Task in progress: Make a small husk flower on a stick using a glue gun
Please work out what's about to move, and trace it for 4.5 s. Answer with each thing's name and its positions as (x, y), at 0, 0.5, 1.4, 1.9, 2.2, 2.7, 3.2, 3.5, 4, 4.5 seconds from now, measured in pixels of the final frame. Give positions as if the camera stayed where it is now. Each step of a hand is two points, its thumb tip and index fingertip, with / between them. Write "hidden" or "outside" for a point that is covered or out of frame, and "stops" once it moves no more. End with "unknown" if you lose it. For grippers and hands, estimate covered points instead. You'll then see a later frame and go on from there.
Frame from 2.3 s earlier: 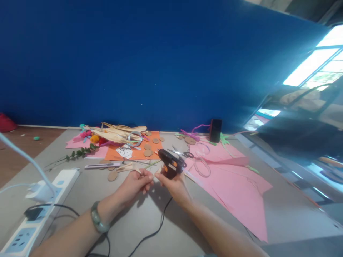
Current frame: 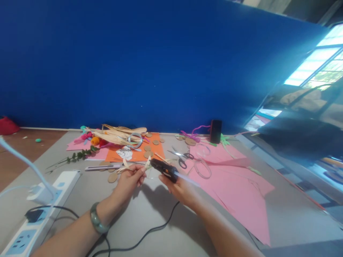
right hand: (161, 174)/(163, 174) (159, 176)/(157, 173) stops

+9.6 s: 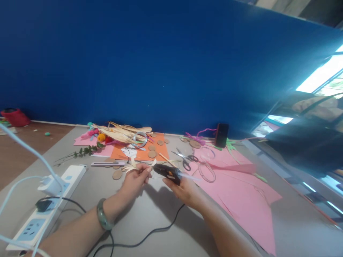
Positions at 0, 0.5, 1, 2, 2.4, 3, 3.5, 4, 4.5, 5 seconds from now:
black hot glue gun: (167, 173) (167, 172) (171, 168) (169, 180) stops
cream husk flower on a stick: (131, 166) (131, 165) (130, 165) (141, 171) (153, 198) (158, 175) (157, 167) (160, 171) (160, 172) (158, 177)
single cream husk petal: (153, 163) (153, 163) (151, 162) (168, 168) (174, 166) (177, 164) (175, 165) (172, 167) (171, 169) (170, 170)
left hand: (152, 167)/(150, 172) (152, 166)/(149, 171) (151, 165)/(148, 170) (159, 179)/(158, 178) (159, 179)/(160, 176) (164, 180)/(160, 182) (161, 178)/(159, 182) (164, 180)/(164, 182) (164, 181)/(161, 183) (164, 184)/(163, 187)
right hand: (164, 176)/(162, 170) (165, 177)/(162, 171) (170, 174)/(170, 171) (169, 169)/(168, 174) (175, 166)/(173, 171) (179, 164)/(177, 170) (176, 166)/(175, 171) (174, 168)/(172, 173) (173, 169)/(171, 174) (172, 170)/(172, 176)

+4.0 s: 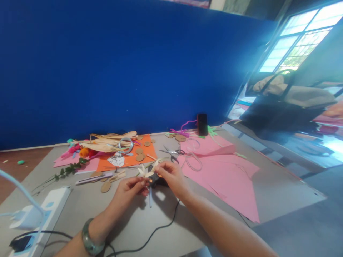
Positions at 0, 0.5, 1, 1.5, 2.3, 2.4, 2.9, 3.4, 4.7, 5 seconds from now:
cream husk flower on a stick: (144, 173) (144, 174) (143, 179) (139, 182) (142, 181) (144, 181) (144, 183) (144, 186) (145, 188) (145, 189)
single cream husk petal: (154, 166) (153, 168) (152, 170) (153, 169) (154, 169) (154, 169) (155, 169) (154, 173) (151, 180) (150, 180)
left hand: (147, 181)/(149, 182) (148, 182)/(147, 184) (149, 185)/(149, 188) (149, 187)/(150, 184) (147, 183)/(150, 180) (147, 182)/(149, 182) (148, 184)/(148, 188) (150, 188)/(149, 189) (151, 193)/(150, 195) (150, 193)/(148, 196)
right hand: (155, 166)/(156, 172) (154, 168)/(155, 173) (154, 169)/(156, 175) (154, 169)/(155, 175) (155, 169)/(156, 174) (156, 168)/(156, 173) (156, 169)/(157, 174) (155, 175)/(156, 181) (151, 183)/(155, 189) (150, 184)/(153, 190)

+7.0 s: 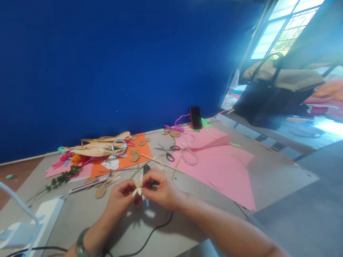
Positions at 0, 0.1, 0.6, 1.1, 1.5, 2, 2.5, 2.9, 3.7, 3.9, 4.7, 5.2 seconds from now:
cream husk flower on a stick: (138, 187) (138, 187) (138, 186) (137, 183) (137, 183) (137, 184) (139, 185) (141, 189) (137, 186) (137, 186) (138, 185) (142, 199)
left hand: (142, 191)/(141, 190) (141, 189)/(139, 191) (140, 188)/(138, 194) (138, 188)/(139, 194) (137, 189)/(139, 192) (137, 189)/(140, 193) (139, 190)/(142, 193) (138, 193)/(144, 192) (132, 190)/(137, 189) (132, 191)/(137, 190) (138, 190)/(140, 198) (148, 201)/(145, 212)
right hand: (139, 190)/(141, 188) (139, 189)/(141, 188) (138, 188)/(142, 187) (141, 183)/(142, 187) (141, 182)/(143, 187) (141, 182)/(142, 188) (140, 180)/(147, 186) (142, 184)/(146, 187) (132, 195)/(142, 200) (132, 196)/(142, 201) (140, 181)/(147, 181) (141, 201)/(142, 196)

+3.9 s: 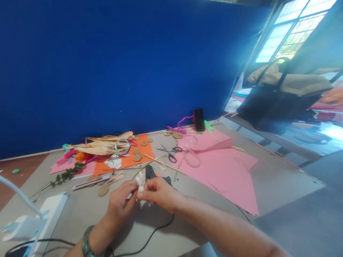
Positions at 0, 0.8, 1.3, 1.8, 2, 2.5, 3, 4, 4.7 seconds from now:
cream husk flower on a stick: (140, 186) (141, 185) (145, 198) (147, 195) (145, 193) (140, 182) (136, 178) (139, 183) (140, 182)
left hand: (135, 190)/(139, 190) (141, 189)/(143, 197) (151, 201)/(148, 212) (151, 200)/(151, 206) (150, 197)/(148, 207) (143, 186)/(142, 193) (140, 182)/(137, 192) (141, 186)/(140, 195) (140, 188)/(143, 193)
right hand: (135, 195)/(145, 200) (144, 180)/(150, 181) (144, 200)/(146, 196) (144, 190)/(149, 190) (144, 180)/(147, 183) (142, 187)/(146, 181) (141, 188)/(143, 185) (140, 186)/(144, 188) (143, 184)/(145, 186)

